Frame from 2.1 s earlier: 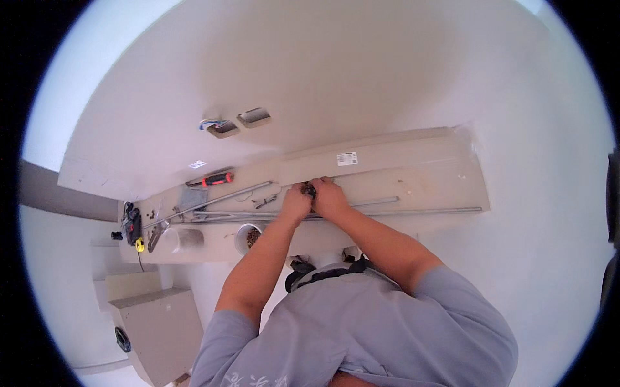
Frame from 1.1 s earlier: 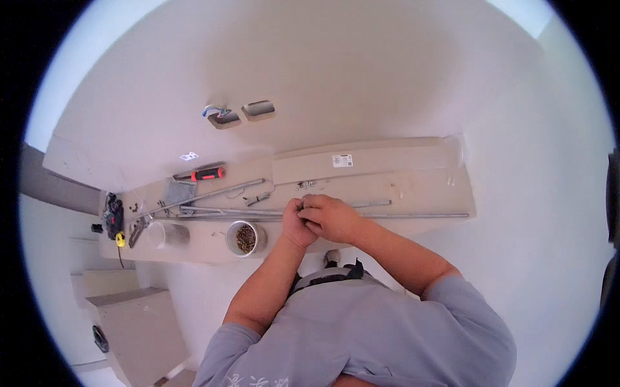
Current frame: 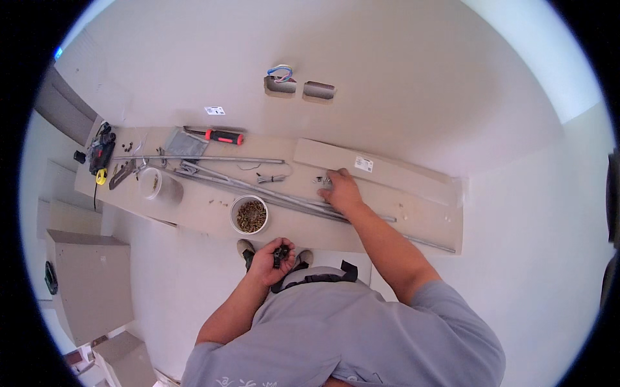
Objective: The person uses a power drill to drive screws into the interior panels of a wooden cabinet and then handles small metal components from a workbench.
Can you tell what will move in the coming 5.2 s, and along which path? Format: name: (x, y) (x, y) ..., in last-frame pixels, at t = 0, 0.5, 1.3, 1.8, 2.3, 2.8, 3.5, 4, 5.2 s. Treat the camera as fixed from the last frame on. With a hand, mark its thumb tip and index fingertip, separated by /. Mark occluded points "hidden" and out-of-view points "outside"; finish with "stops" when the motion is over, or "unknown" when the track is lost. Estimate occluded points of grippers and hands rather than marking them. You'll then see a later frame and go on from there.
bunch of small black metal fittings: (280, 254) (289, 236) (297, 232) (297, 235) (300, 233) (306, 228) stops
handful of small screws: (325, 180) (321, 185) (336, 196) (340, 195) (345, 194) (349, 192) (339, 193) (342, 191) (324, 195)
left hand: (278, 238)/(285, 243) (288, 219)/(300, 220) (293, 216)/(303, 218) (292, 219)/(303, 220) (297, 218)/(308, 216) (302, 214)/(314, 212) stops
right hand: (324, 192)/(329, 175) (326, 188)/(327, 184) (339, 203)/(344, 191) (328, 197)/(332, 190) (336, 195)/(338, 190) (342, 197)/(343, 190) (335, 198)/(335, 193) (340, 198)/(343, 193) (321, 205)/(322, 199)

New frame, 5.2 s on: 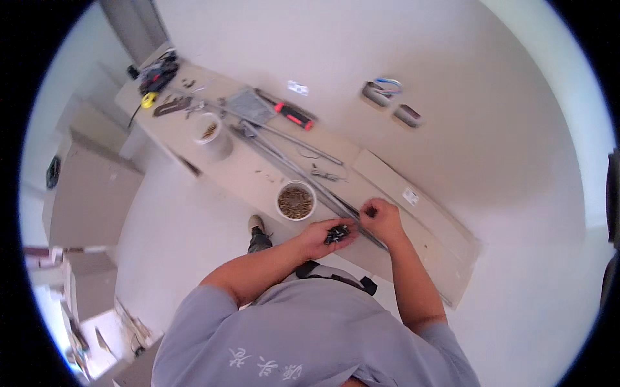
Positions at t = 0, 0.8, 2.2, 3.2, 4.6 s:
bunch of small black metal fittings: (336, 234) (196, 252) hidden hidden (188, 354)
left hand: (337, 218)/(349, 222) (207, 229)/(206, 245) (136, 330)/(134, 326) (198, 348)/(198, 345) (196, 354)/(200, 356)
right hand: (360, 218)/(363, 213) (250, 269)/(253, 262) (84, 239)/(85, 238) (146, 347)/(150, 349) (176, 371)/(181, 379)

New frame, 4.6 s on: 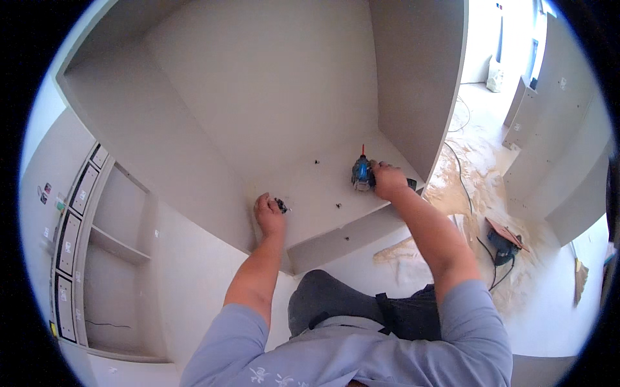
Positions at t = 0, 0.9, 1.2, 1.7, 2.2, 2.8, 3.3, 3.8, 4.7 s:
blue cordless drill with red bit: (368, 175) (414, 243) (403, 251) (401, 256) (421, 236) (422, 233) (423, 234) (424, 236) (412, 241)
small screw: hidden hidden (342, 241) (347, 238) (369, 205) (370, 203) (371, 204) (372, 205) (355, 215)
left hand: (272, 201)/(267, 196) (318, 222)/(319, 220) (333, 238)/(338, 238) (340, 237)/(345, 238) (335, 211)/(330, 205) (336, 210)/(334, 207) (302, 198)/(302, 194) (268, 198)/(268, 192) (323, 211)/(324, 206)
right hand: (377, 183)/(373, 163) (408, 270)/(401, 249) (400, 278)/(391, 256) (399, 279)/(396, 258) (408, 260)/(408, 237) (411, 257)/(410, 233) unknown

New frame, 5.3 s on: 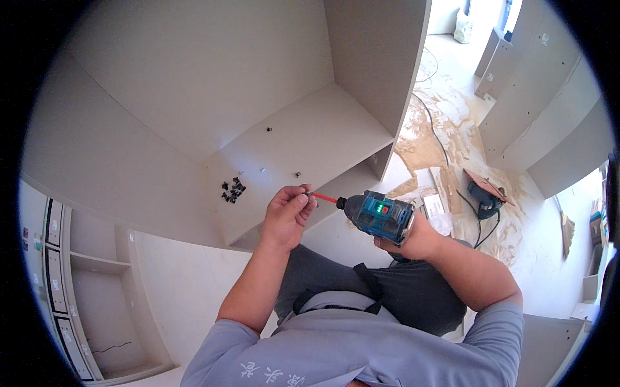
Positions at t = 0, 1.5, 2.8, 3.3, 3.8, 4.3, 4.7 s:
blue cordless drill with red bit: (381, 218) (400, 197) (318, 159) (318, 155) (310, 155) stops
small screw: (310, 193) (346, 197) (295, 169) stops
small black metal fitting: (306, 193) (345, 198) (295, 169) stops
left hand: (302, 197)/(300, 191) (258, 231)/(256, 205) (282, 278)/(268, 267) stops
right hand: (375, 247)/(373, 225) (403, 214)/(396, 202) (315, 158)/(315, 157) (313, 154)/(314, 155) (308, 155)/(309, 156) stops

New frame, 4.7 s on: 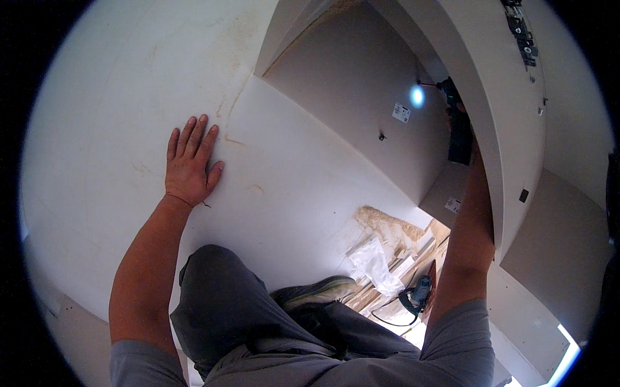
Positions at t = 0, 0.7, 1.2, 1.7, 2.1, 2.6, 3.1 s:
blue cordless drill with red bit: (456, 114) (455, 111) (444, 187) (438, 271) (421, 308) (423, 324) (428, 308)
small black metal fitting: hidden hidden hidden hidden hidden (536, 64) (497, 132)
right hand: (457, 113)/(450, 110) (455, 109)/(447, 106) (446, 196)/(445, 186) (444, 295)/(442, 279) (418, 332)/(424, 313) (421, 342)/(428, 321) (417, 331)/(422, 316)

